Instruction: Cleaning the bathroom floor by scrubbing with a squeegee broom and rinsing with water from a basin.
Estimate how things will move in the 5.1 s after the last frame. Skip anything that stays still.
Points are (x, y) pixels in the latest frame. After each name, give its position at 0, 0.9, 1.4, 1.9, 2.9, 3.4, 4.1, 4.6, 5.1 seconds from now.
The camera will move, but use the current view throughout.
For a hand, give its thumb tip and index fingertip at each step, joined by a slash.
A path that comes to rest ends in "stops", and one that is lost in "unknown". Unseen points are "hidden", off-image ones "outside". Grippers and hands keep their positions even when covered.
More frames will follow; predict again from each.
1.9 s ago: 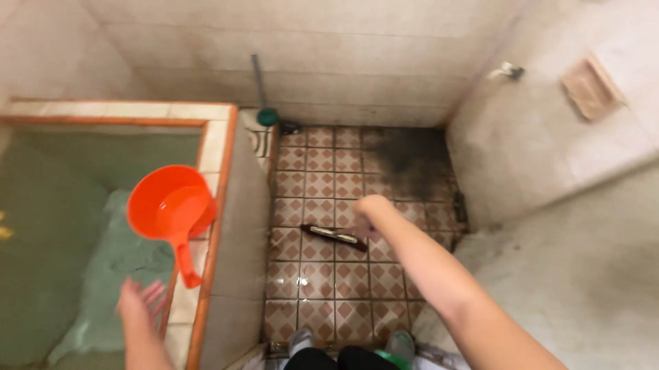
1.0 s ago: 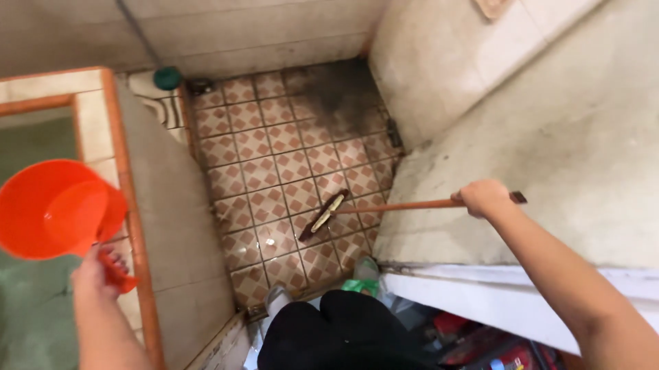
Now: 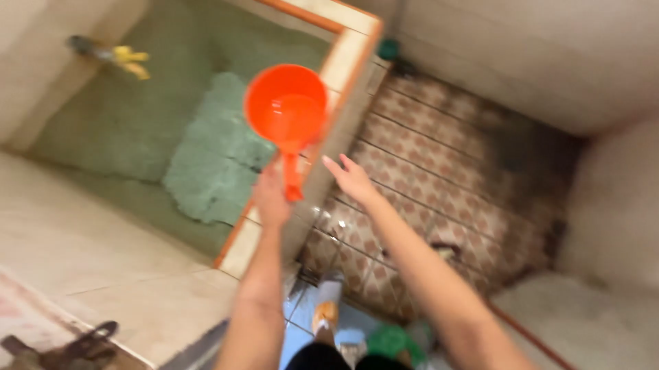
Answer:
orange plastic water dipper: (287, 111) (237, 122) (314, 86) (399, 176) outside (521, 215) (414, 133) (601, 105) (463, 242)
left hand: (282, 178)/(275, 165) (312, 185)/(303, 156) (298, 190)/(289, 156) (299, 163)/(284, 133) (303, 147)/(291, 119) (307, 148)/(295, 116) (296, 159)/(285, 130) (303, 159)/(290, 130) (298, 148)/(281, 124)
right hand: (327, 159)/(342, 155) (259, 141)/(264, 142) (353, 138)/(344, 130) (417, 211)/(414, 209) outside (523, 256)/(519, 256) (436, 132)/(430, 137) (591, 118)/(593, 126) (465, 274)/(464, 272)

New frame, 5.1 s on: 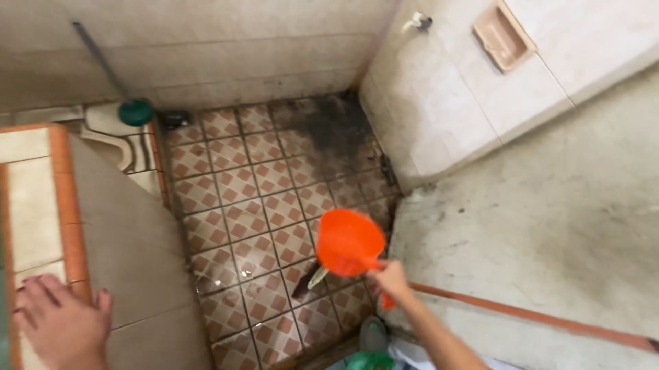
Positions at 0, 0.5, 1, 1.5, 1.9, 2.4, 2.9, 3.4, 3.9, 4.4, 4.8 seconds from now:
orange plastic water dipper: (350, 245) (398, 194) (368, 198) (247, 255) outside outside outside (274, 254) (348, 262) (423, 222) (473, 169)
left hand: (100, 292)/(43, 287) (106, 299)/(53, 288) (114, 294)/(61, 281) (105, 300)/(67, 281) (139, 339)/(109, 314) (159, 346)/(121, 318) (116, 365)/(107, 328) (131, 357)/(87, 341) (133, 354)/(89, 340) (128, 354)/(87, 341) (133, 349)/(93, 335)
right hand: (369, 272)/(367, 269) (419, 211)/(416, 212) (390, 212)/(400, 227) (284, 264)/(287, 259) (60, 364)/(49, 331) outside outside (316, 299)/(310, 295) (353, 275)/(355, 280) (415, 243)/(425, 235) (462, 192)/(470, 206)

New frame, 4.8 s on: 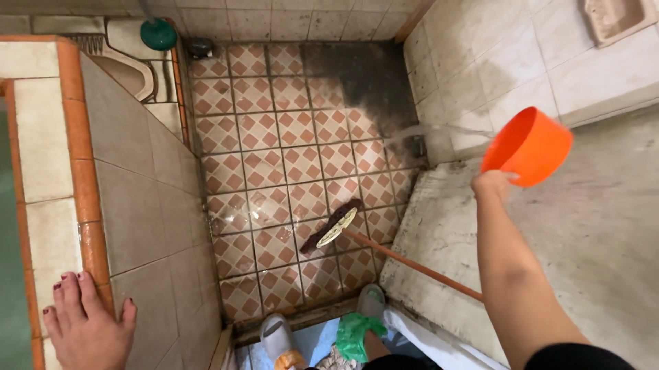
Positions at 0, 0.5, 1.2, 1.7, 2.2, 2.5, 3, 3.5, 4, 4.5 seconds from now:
orange plastic water dipper: (527, 149) (118, 148) outside outside stops
squeegee broom with orange handle: (432, 274) (432, 274) (432, 274) (520, 317) (509, 331) (506, 334) (495, 354) (389, 309) (389, 219) (380, 261)
left hand: (127, 299)/(82, 282) (128, 305)/(82, 277) (137, 293)/(96, 265) (130, 291)/(85, 252) outside/(128, 369) outside outside/(136, 369) (132, 365)/(101, 324) (126, 358)/(98, 314) (123, 284)/(81, 249)
right hand: (501, 174)/(507, 190) (241, 221)/(225, 202) outside/(63, 134) (488, 301)/(494, 290) (553, 327)/(545, 322) (536, 332)/(528, 328) outside/(523, 368) (403, 365)/(402, 356) (383, 247)/(382, 251) (384, 321)/(391, 306)

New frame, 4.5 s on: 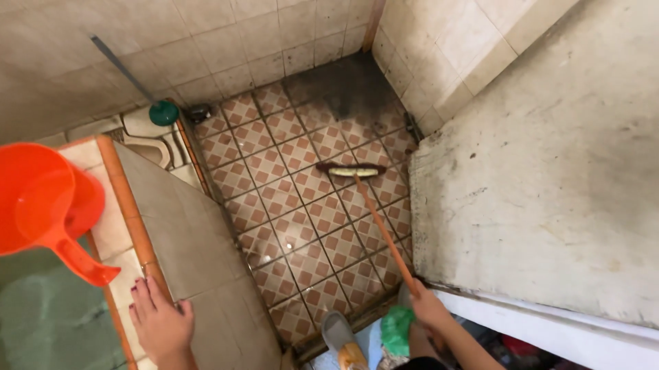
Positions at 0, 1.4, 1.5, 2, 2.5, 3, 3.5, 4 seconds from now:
squeegee broom with orange handle: (388, 241) (379, 133) (379, 128) (379, 126) (394, 133) (392, 153) (393, 145) (399, 168)
left hand: (182, 300)/(148, 278) (179, 322)/(150, 299) (179, 323)/(149, 302) (176, 329)/(150, 313) (185, 316)/(154, 300) (180, 316)/(155, 302) (179, 319)/(140, 300) (177, 330)/(145, 307)
right hand: (412, 295)/(415, 281) (408, 169)/(413, 180) (407, 167)/(413, 173) (429, 168)/(424, 160) (417, 181)/(416, 165) (409, 187)/(415, 196) (428, 192)/(435, 196) (449, 253)/(456, 252)

